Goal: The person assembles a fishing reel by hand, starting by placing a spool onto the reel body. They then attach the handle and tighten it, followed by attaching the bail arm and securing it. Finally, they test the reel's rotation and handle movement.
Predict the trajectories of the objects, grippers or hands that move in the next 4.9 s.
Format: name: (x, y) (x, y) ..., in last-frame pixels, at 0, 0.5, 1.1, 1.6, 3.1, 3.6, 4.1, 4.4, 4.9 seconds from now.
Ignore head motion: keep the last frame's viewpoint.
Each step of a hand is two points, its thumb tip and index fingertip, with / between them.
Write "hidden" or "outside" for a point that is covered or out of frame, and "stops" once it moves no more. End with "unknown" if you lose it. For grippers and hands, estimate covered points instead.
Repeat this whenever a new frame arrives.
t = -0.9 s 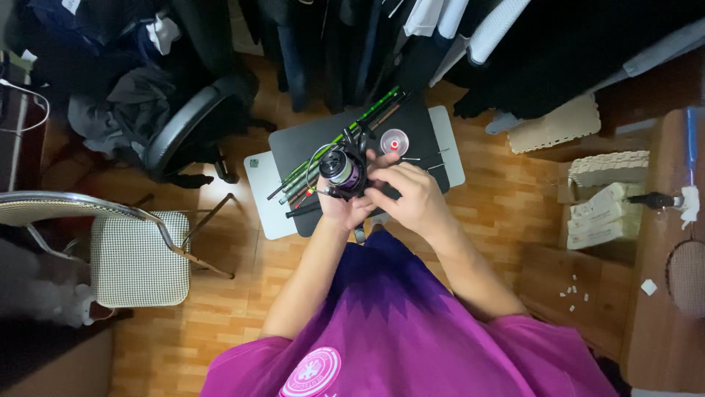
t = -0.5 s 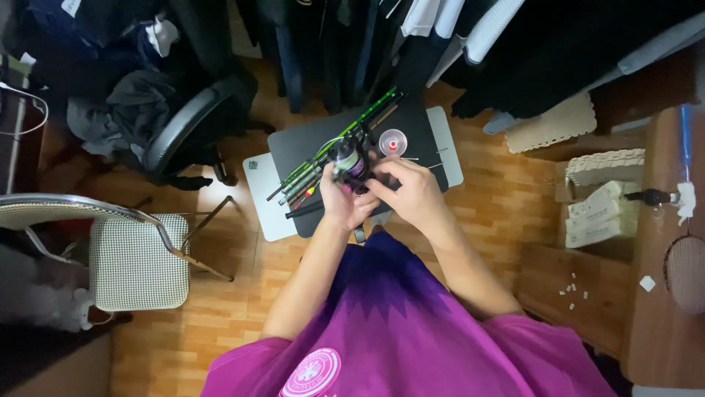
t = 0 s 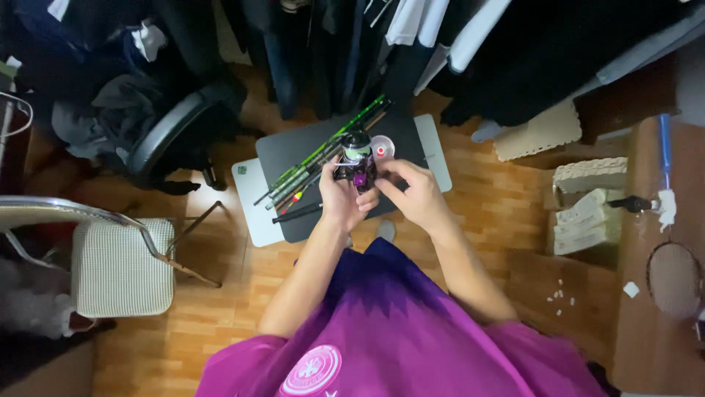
black and purple fishing reel: (357, 161) (365, 163) (370, 163) (378, 165) (366, 167) (370, 168) (382, 191) (381, 186) (347, 182)
left hand: (334, 156)/(372, 162) (342, 155)/(392, 163) (345, 154)/(400, 159) (349, 154)/(401, 154) (343, 159)/(382, 169) (340, 162)/(381, 156) (355, 175)/(374, 166) (359, 188)/(348, 160) (312, 171)/(336, 164)
right hand: (380, 180)/(381, 168) (391, 171)/(389, 174) (391, 178)/(391, 175) (393, 182)/(394, 168) (385, 188)/(388, 177) (384, 186)/(387, 176) (392, 204)/(385, 188) (438, 169)/(434, 162) (401, 184)/(382, 160)

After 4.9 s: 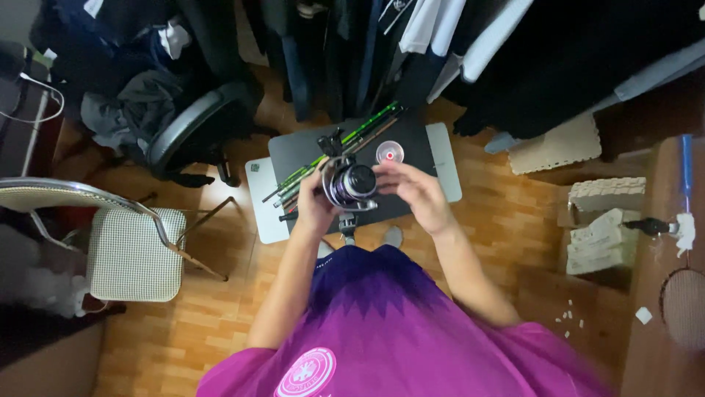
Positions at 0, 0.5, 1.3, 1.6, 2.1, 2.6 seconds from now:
black and purple fishing reel: (349, 183) (345, 179) (360, 207) (363, 202) (360, 190) (366, 193)
left hand: (316, 169)/(340, 165) (310, 167)/(336, 161) (338, 189)/(356, 183) (349, 187)/(344, 173) (334, 184)/(339, 167) (337, 179)/(356, 172)
right hand: (401, 188)/(384, 163) (381, 195)/(376, 190) (390, 184)/(392, 189) (383, 195)/(385, 197) (388, 205)/(390, 202) (389, 203)/(392, 202)

